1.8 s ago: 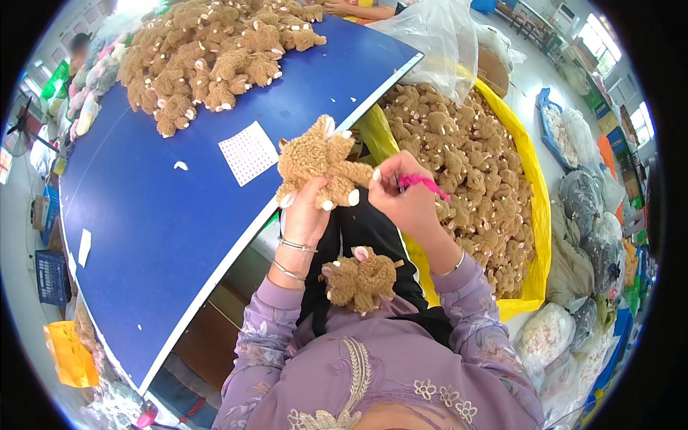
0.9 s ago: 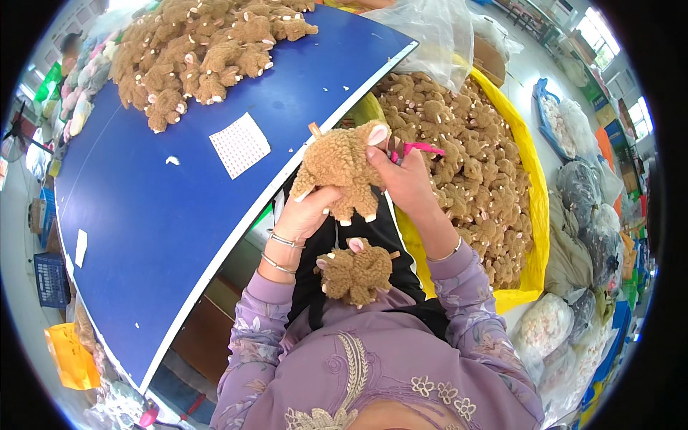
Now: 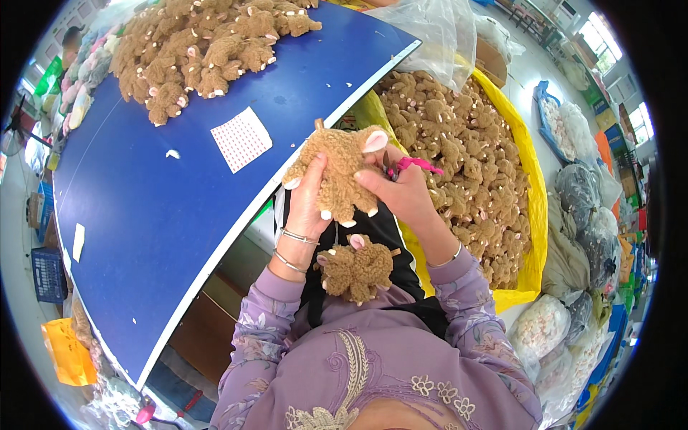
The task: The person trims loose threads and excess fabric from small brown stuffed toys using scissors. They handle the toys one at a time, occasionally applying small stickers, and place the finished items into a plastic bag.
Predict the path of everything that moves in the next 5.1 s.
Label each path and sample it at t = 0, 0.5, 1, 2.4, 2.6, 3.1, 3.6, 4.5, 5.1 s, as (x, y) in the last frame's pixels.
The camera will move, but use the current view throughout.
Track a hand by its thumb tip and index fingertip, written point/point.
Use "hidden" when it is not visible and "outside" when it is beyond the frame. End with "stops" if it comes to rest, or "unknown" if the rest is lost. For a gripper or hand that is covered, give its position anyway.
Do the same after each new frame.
brown plush elephant toy: (338, 170) (461, 116) hidden hidden hidden hidden hidden hidden hidden
brown plush elephant toy: (356, 268) (356, 268) (351, 270) (328, 184) (330, 182) (328, 176) (331, 178) (341, 176) (327, 172)
thread snips with pink ribbon: (391, 169) (465, 160) (382, 235) (388, 193) (399, 185) (378, 200) (365, 193) (405, 180) (369, 190)
left hand: (321, 154)/(331, 144) (296, 146)/(317, 141) (307, 154)/(321, 155) (330, 170)/(333, 161) (333, 170)/(335, 162) (323, 162)/(328, 153) (326, 167)/(330, 163) (343, 167)/(341, 155) (333, 165)/(330, 155)
right hand: (361, 174)/(359, 161) (448, 148)/(439, 140) (367, 252)/(365, 242) (361, 199)/(365, 197) (370, 187)/(375, 178) (362, 204)/(367, 189) (358, 202)/(363, 190) (379, 180)/(379, 182) (367, 200)/(383, 204)

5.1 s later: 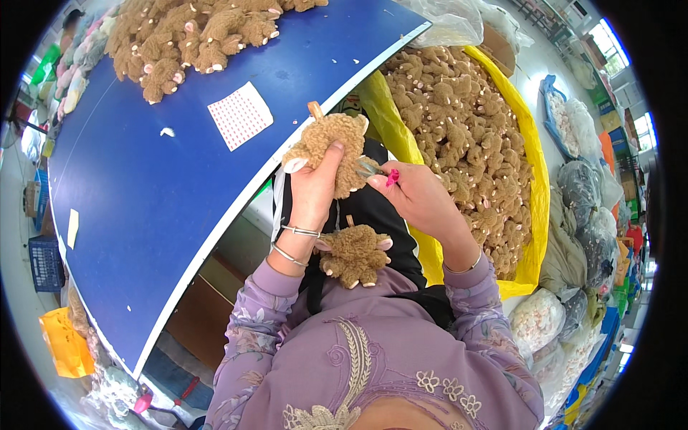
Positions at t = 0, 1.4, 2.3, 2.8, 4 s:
thread snips with pink ribbon: (376, 172) (416, 186) (399, 153) (395, 159) (402, 175)
left hand: (338, 144)/(334, 134) (326, 141)/(344, 141) (353, 152)/(352, 139) (351, 147)/(344, 133) (346, 146)/(347, 134)
right hand: (373, 182)/(390, 188) (385, 185)/(390, 175) (379, 165)/(378, 155) (378, 169)/(387, 155) (389, 184)/(400, 172)

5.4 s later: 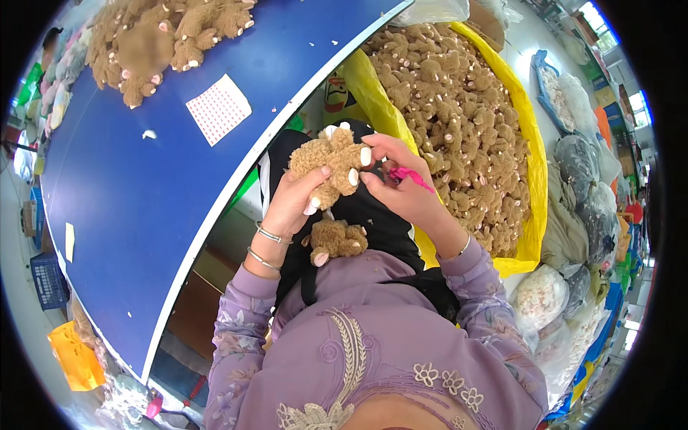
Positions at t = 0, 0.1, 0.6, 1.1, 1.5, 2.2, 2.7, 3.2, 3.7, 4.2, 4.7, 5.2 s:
brown plush elephant toy: (329, 164) (327, 163) (316, 141) (321, 143) (319, 145) (335, 148) (463, 100) hidden hidden hidden hidden hidden
brown plush elephant toy: (337, 240) (337, 240) (337, 240) (337, 240) (337, 240) (337, 240) (337, 240) (348, 219) (341, 228) (354, 157) (314, 166) (321, 162)
thread snips with pink ribbon: (388, 171) (382, 166) (397, 160) (380, 173) (405, 168) (407, 155) (504, 127) (425, 161) (385, 181) (397, 158) (408, 154) (377, 162)
left hand: (326, 168)/(331, 156) (327, 166)/(332, 153) (297, 141)/(297, 123) (303, 143)/(307, 129) (305, 142)/(307, 128) (310, 140)/(321, 127) (325, 170)/(325, 146) (328, 185)/(332, 180) (349, 243)/(346, 216) (351, 203)/(352, 166) (308, 144)/(317, 132) (310, 143)/(315, 132)
right hand: (365, 179)/(364, 152) (367, 173)/(363, 148) (368, 164)/(368, 157) (369, 174)/(377, 162) (370, 175)/(385, 162) (382, 160)/(390, 153) (491, 116)/(494, 107) (398, 159)/(392, 160) (367, 189)/(369, 190) (360, 172)/(362, 154) (378, 155)/(375, 147) (365, 164)/(370, 154)

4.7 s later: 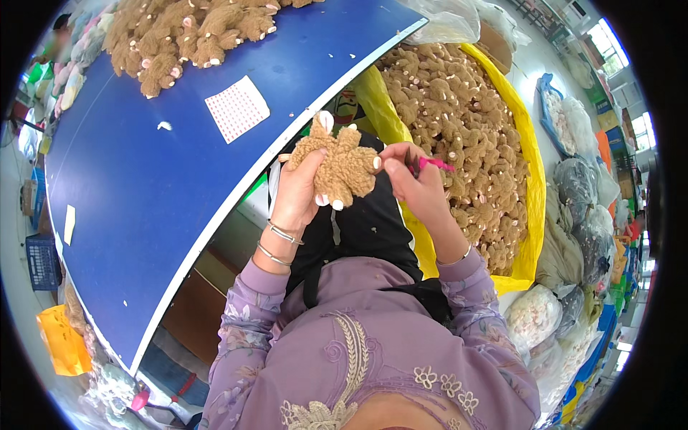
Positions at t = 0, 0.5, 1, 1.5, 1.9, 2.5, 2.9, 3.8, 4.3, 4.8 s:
brown plush elephant toy: (337, 166) (338, 164) (339, 153) (340, 158) (343, 157) (368, 168) (361, 175) hidden hidden hidden
thread snips with pink ribbon: (415, 166) (386, 171) (401, 167) (389, 168) (400, 188) (415, 163) (418, 182) (355, 165) (184, 167) (182, 169)
left hand: (322, 150)/(330, 140) (323, 149)/(328, 139) (317, 145)/(320, 131) (323, 150)/(321, 139) (322, 144)/(326, 133) (334, 131)/(352, 139) (324, 133)/(341, 144) (355, 191)/(361, 188) (186, 178)/(168, 159) (313, 136)/(318, 123)
right hand: (387, 165)/(384, 157) (375, 172)/(380, 163) (376, 172)/(376, 172) (367, 185)/(368, 181) (388, 197)/(398, 179) (386, 168)/(390, 163) (390, 184)/(397, 177) (339, 174)/(329, 170) (347, 207)/(346, 204) (416, 73)/(415, 77)

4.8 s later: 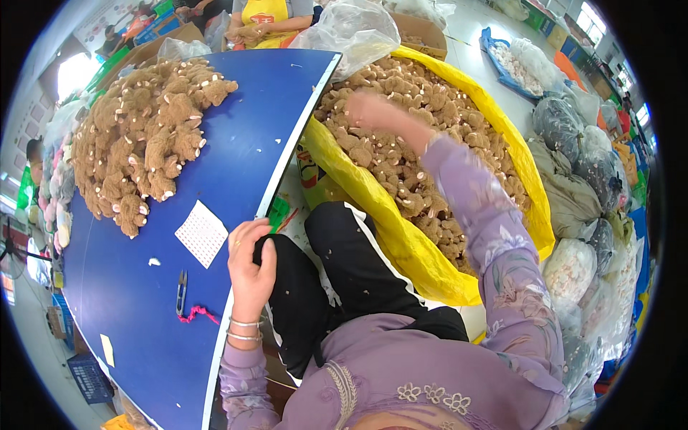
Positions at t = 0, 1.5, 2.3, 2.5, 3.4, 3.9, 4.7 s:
large clear plastic bag with toys: (349, 34) (356, 11) (444, 34) (491, 57) (483, 204) (507, 212) (471, 125)
left hand: (268, 242)/(267, 231) (324, 134)/(326, 131) (395, 84)/(358, 39) (477, 64)/(453, 35) (453, 250)/(459, 236) (476, 241)/(482, 228) (369, 111)/(370, 109)
right hand: (352, 119)/(354, 121) outside unknown

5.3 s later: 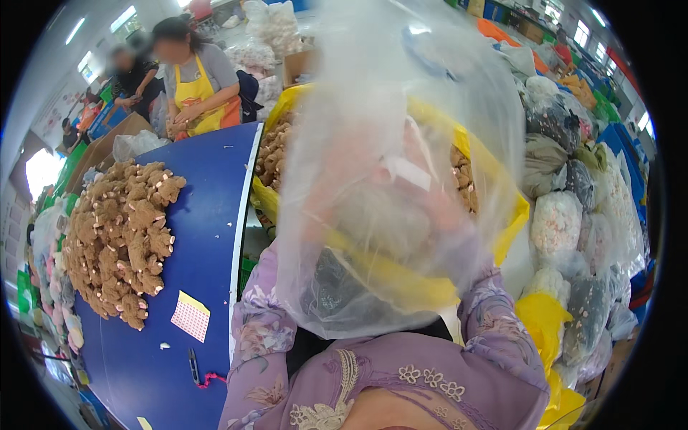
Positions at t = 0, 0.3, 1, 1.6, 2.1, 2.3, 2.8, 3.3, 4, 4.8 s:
large clear plastic bag with toys: (392, 183) (404, 116) (286, 165) (292, 156) (283, 170) (283, 171) (273, 183) (278, 187) (427, 175) (422, 267)
white fabric strip: (409, 167) (405, 161) (395, 149) (354, 127) (388, 157) (366, 141) (370, 183) (362, 190) hidden hidden
left hand: (366, 149)/(368, 133) (347, 116)/(340, 75) (299, 175)/(319, 169) (314, 181)/(331, 172) (314, 203)/(324, 193) (313, 200)/(326, 189) (320, 198)/(334, 184) (312, 220)/(327, 212) (379, 193)/(370, 186) (393, 259)/(395, 258)
right hand: (388, 174)/(400, 143) (423, 79)/(425, 74) (393, 105)/(388, 122) (341, 102)/(340, 126) (374, 106)/(369, 127) (356, 142)/(360, 161) (373, 204)/(365, 202) (366, 187)/(364, 178) (378, 243)/(382, 236) (412, 266)/(419, 266)

